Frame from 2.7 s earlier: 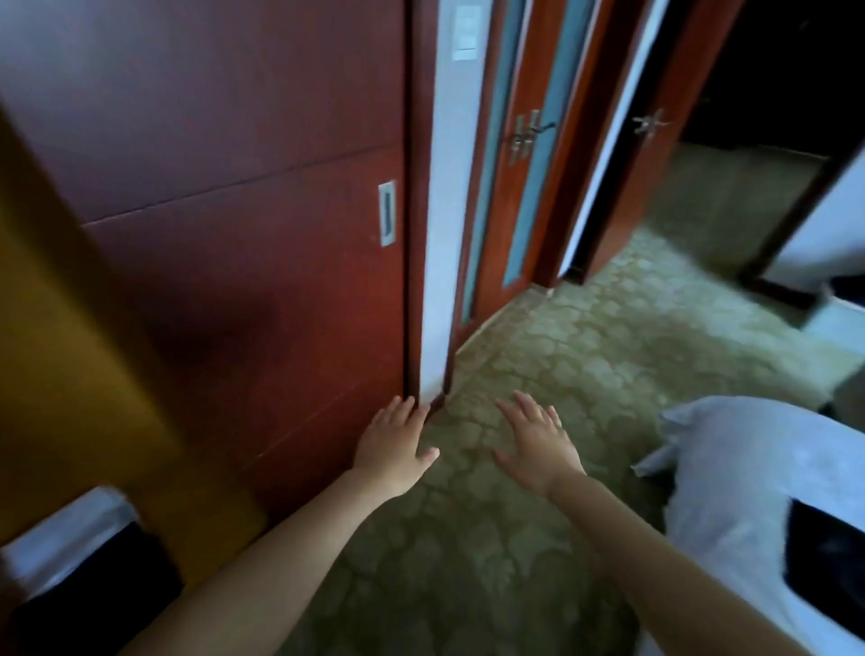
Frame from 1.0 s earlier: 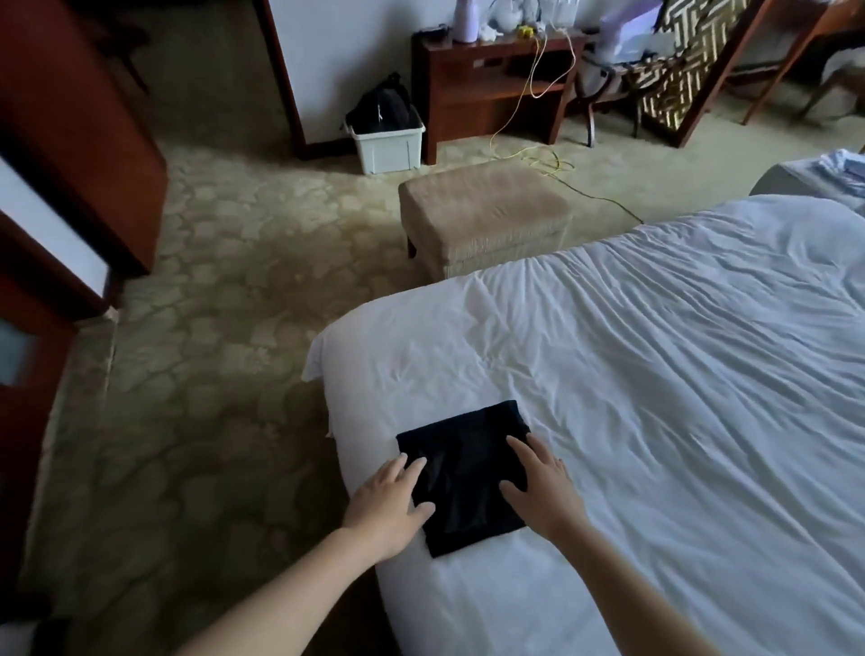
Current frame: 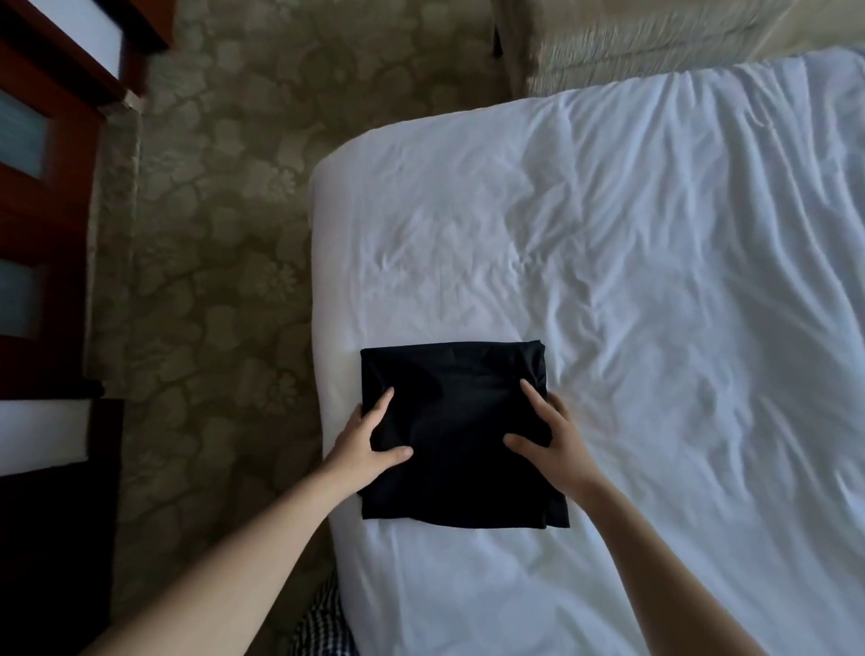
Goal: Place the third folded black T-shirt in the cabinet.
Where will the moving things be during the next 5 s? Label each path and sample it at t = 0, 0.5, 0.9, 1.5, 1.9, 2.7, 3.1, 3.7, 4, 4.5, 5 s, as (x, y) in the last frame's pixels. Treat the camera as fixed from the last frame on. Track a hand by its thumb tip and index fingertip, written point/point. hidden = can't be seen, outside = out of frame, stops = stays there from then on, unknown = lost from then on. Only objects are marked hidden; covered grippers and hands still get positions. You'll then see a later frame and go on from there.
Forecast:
folded black T-shirt: (458, 433) (452, 432) (382, 445) (24, 592) outside outside outside outside outside outside outside
left hand: (414, 445)/(393, 382) (393, 447)/(388, 384) (314, 468)/(301, 399) outside outside outside outside outside outside outside outside
right hand: (506, 439)/(522, 382) (492, 453)/(508, 374) (411, 459)/(425, 365) (59, 573)/(41, 458) outside outside outside outside outside outside outside

